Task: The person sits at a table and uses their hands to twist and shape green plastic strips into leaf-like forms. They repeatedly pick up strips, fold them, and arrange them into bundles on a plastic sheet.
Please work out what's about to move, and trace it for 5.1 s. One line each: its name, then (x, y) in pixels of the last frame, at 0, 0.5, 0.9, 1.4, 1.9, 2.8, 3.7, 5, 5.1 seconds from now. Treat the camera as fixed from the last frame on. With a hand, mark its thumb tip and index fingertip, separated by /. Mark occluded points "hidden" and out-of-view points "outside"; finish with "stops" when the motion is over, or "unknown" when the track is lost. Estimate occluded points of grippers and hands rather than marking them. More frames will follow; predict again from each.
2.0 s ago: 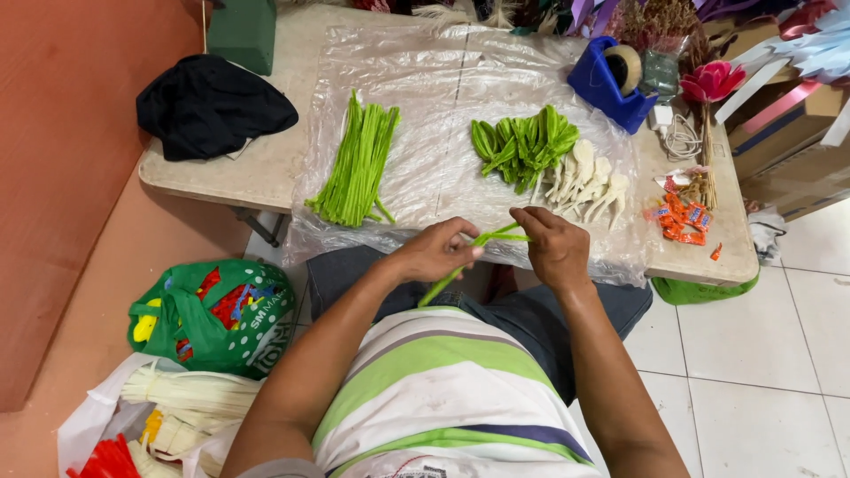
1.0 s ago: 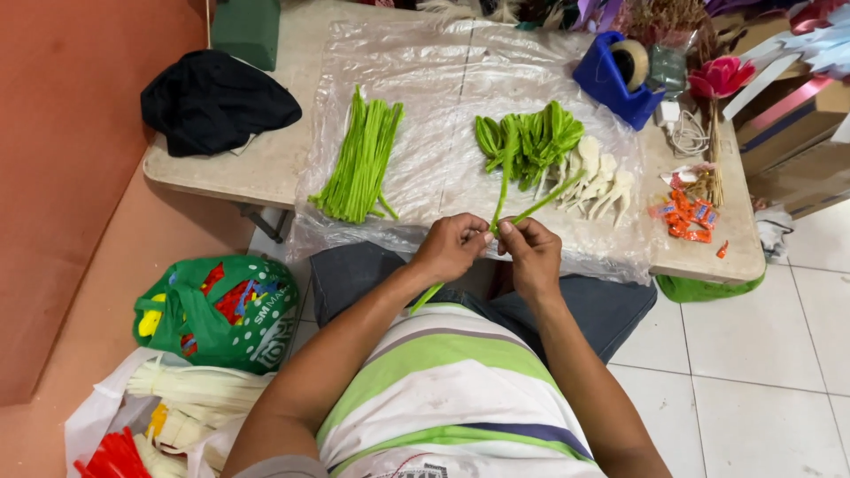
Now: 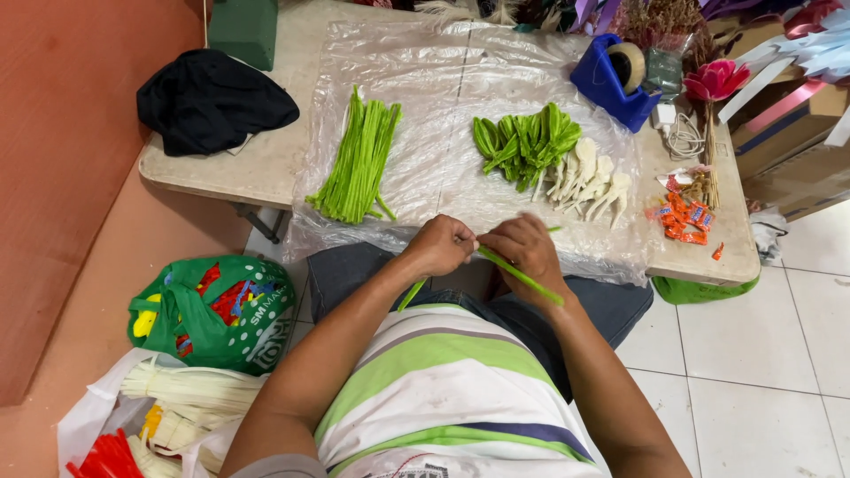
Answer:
left hand: (472, 245)/(476, 245) (478, 241)/(483, 240) (484, 248)/(489, 243) (477, 241)/(479, 238) (479, 233)/(480, 232) (481, 227)/(484, 230) (482, 241)/(479, 234) (480, 224)/(476, 229) (478, 219)/(476, 225)
right hand: (479, 248)/(477, 243) (490, 235)/(495, 255) (490, 237)/(496, 252) (486, 238)/(483, 240) (484, 228)/(487, 251) (495, 224)/(488, 225) (490, 219)/(489, 218) (484, 222)/(481, 218) (481, 225)/(476, 223)

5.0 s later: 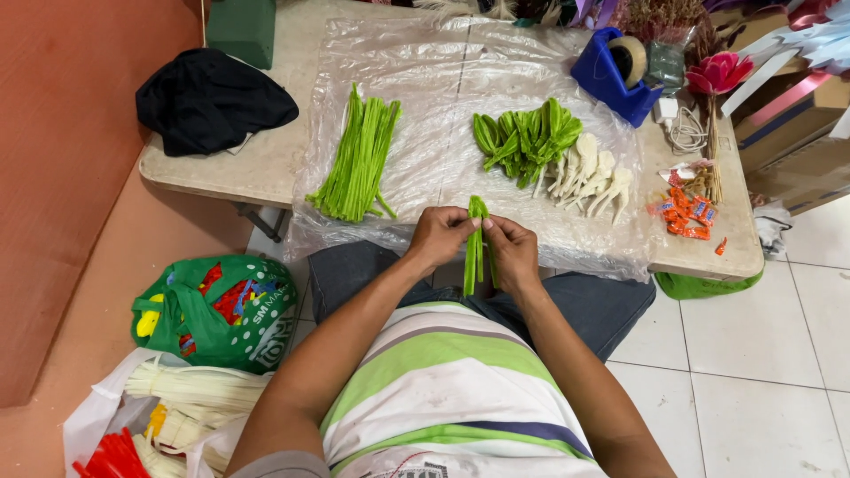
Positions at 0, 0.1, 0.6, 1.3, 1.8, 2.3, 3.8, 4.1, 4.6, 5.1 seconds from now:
green pipe cleaner bunch (leaf): (474, 239) (474, 238) (474, 238) (471, 238) (474, 232) (465, 219) (467, 234) (467, 235) (466, 237) (467, 224)
left hand: (479, 220)/(476, 225) (478, 215)/(475, 221) (476, 214)/(476, 217) (477, 216)/(475, 220) (483, 228)/(480, 234) (480, 217)/(476, 225) (478, 195)/(471, 209) (480, 198)/(473, 206) (478, 197)/(473, 205) (472, 195)/(466, 203)
right hand: (484, 219)/(481, 215) (481, 222)/(476, 220) (478, 226)/(468, 231) (472, 229)/(465, 241) (475, 230)/(469, 242) (468, 238)/(463, 251) (476, 224)/(467, 229) (468, 225)/(462, 230) (467, 227)/(461, 233) (469, 226)/(457, 240)

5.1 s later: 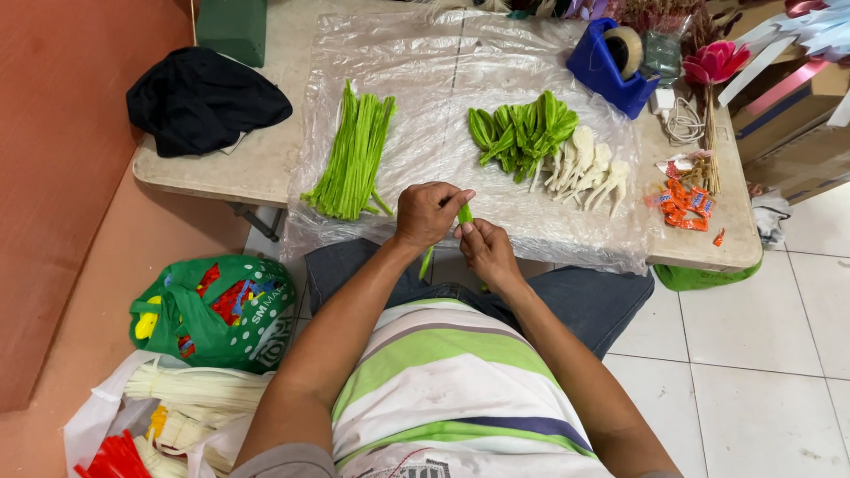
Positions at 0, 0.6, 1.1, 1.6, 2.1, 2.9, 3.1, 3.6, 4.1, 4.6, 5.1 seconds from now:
left hand: (469, 191)/(462, 198) (475, 202)/(465, 219) (463, 209)/(463, 209) (466, 221)/(462, 209) (468, 225)/(463, 214) (487, 221)/(477, 216) (484, 219)/(486, 230) (473, 206)/(474, 213) (489, 216)/(484, 231) (467, 191)/(469, 201) (457, 190)/(455, 193)
right hand: (466, 221)/(454, 236) (471, 227)/(459, 240) (481, 222)/(469, 232) (480, 222)/(468, 231) (472, 223)/(462, 232) (479, 224)/(471, 237) (477, 224)/(470, 240) (471, 230)/(465, 241) (473, 232)/(466, 244) stops

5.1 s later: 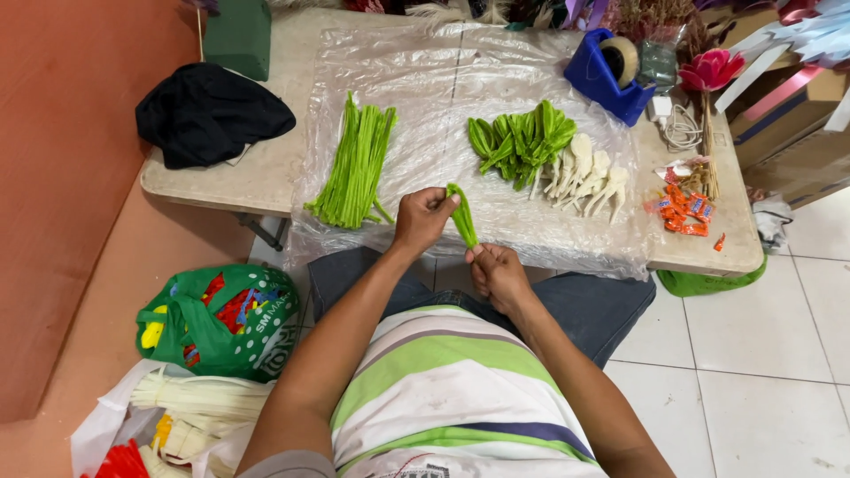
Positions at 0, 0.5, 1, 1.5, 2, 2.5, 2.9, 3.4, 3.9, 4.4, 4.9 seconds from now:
green pipe cleaner bunch (leaf): (464, 220) (461, 224) (459, 217) (467, 236) (474, 255) (464, 247) (491, 254) (475, 242) (473, 247) (471, 256) (480, 227)
left hand: (456, 200)/(454, 202) (465, 213)/(459, 233) (469, 224)/(464, 246) (471, 238)/(476, 226) (472, 258)/(475, 255) (466, 244)/(473, 240) (484, 256)/(481, 260) (471, 243)/(474, 247) (469, 247)/(475, 251) (468, 252)/(456, 266) (465, 265)/(450, 274)
right hand: (474, 244)/(466, 258) (468, 243)/(465, 260) (466, 240)/(464, 255) (475, 251)/(477, 261) (483, 252)/(481, 263) (493, 234)/(492, 235) (491, 237)/(491, 240) (476, 244)/(478, 244) (479, 238)/(478, 235) (477, 247)/(476, 263) (474, 269)/(475, 277)

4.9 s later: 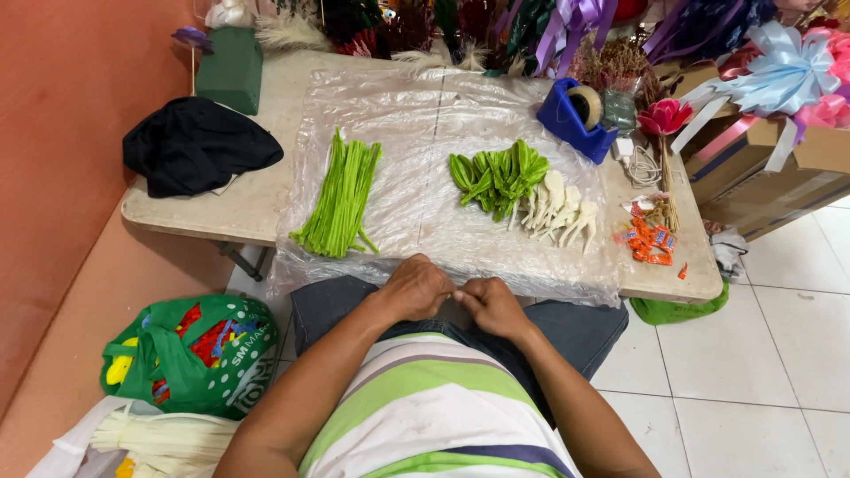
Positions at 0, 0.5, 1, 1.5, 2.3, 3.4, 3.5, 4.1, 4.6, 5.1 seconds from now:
green pipe cleaner bunch (leaf): (462, 255) (470, 228) (454, 244) (465, 246) (450, 242) hidden hidden hidden hidden hidden
left hand: (448, 291)/(434, 300) (468, 262)/(463, 255) (466, 261)/(465, 271) (474, 263)/(472, 280) (456, 261)/(455, 267) (439, 288)/(437, 290) (435, 283)/(434, 283) (353, 248)/(319, 224) (359, 244)/(352, 226) (358, 236)/(354, 233)
right hand: (456, 295)/(457, 303) (471, 264)/(476, 264) (454, 282)/(454, 283) (463, 279)/(456, 289) (440, 283)/(435, 299) (507, 261)/(506, 261) (504, 267)/(505, 267) (499, 276)/(499, 279) stops

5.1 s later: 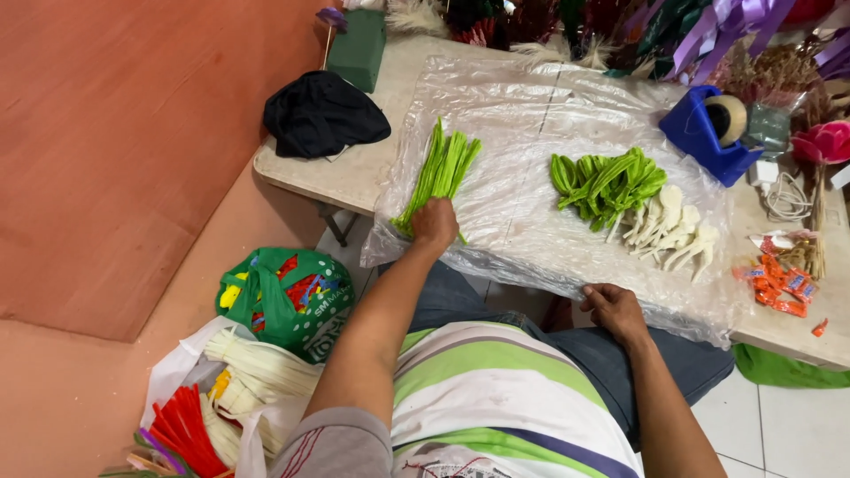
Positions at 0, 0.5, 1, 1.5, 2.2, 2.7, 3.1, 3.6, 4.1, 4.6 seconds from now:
green pipe cleaner bunch: hidden hidden (499, 192) (513, 213) (576, 252) (561, 251) (551, 248) (559, 254) stops
left hand: (450, 220)/(446, 216) (438, 199)/(431, 203) (510, 233)/(510, 235) (529, 254)/(531, 257) (533, 305)/(539, 310) (559, 254)/(560, 249) (546, 248)/(551, 250) (549, 259)/(553, 260) (542, 258)/(538, 264) (556, 256)/(558, 257)
right hand: (585, 288)/(584, 292) (584, 290)/(583, 293) (549, 293)/(552, 279) (518, 288)/(529, 283) (572, 244)/(560, 247) (566, 244)/(561, 252) (570, 243)/(566, 253) (571, 244)/(570, 249) (558, 266)/(557, 263) (575, 244)/(568, 240)

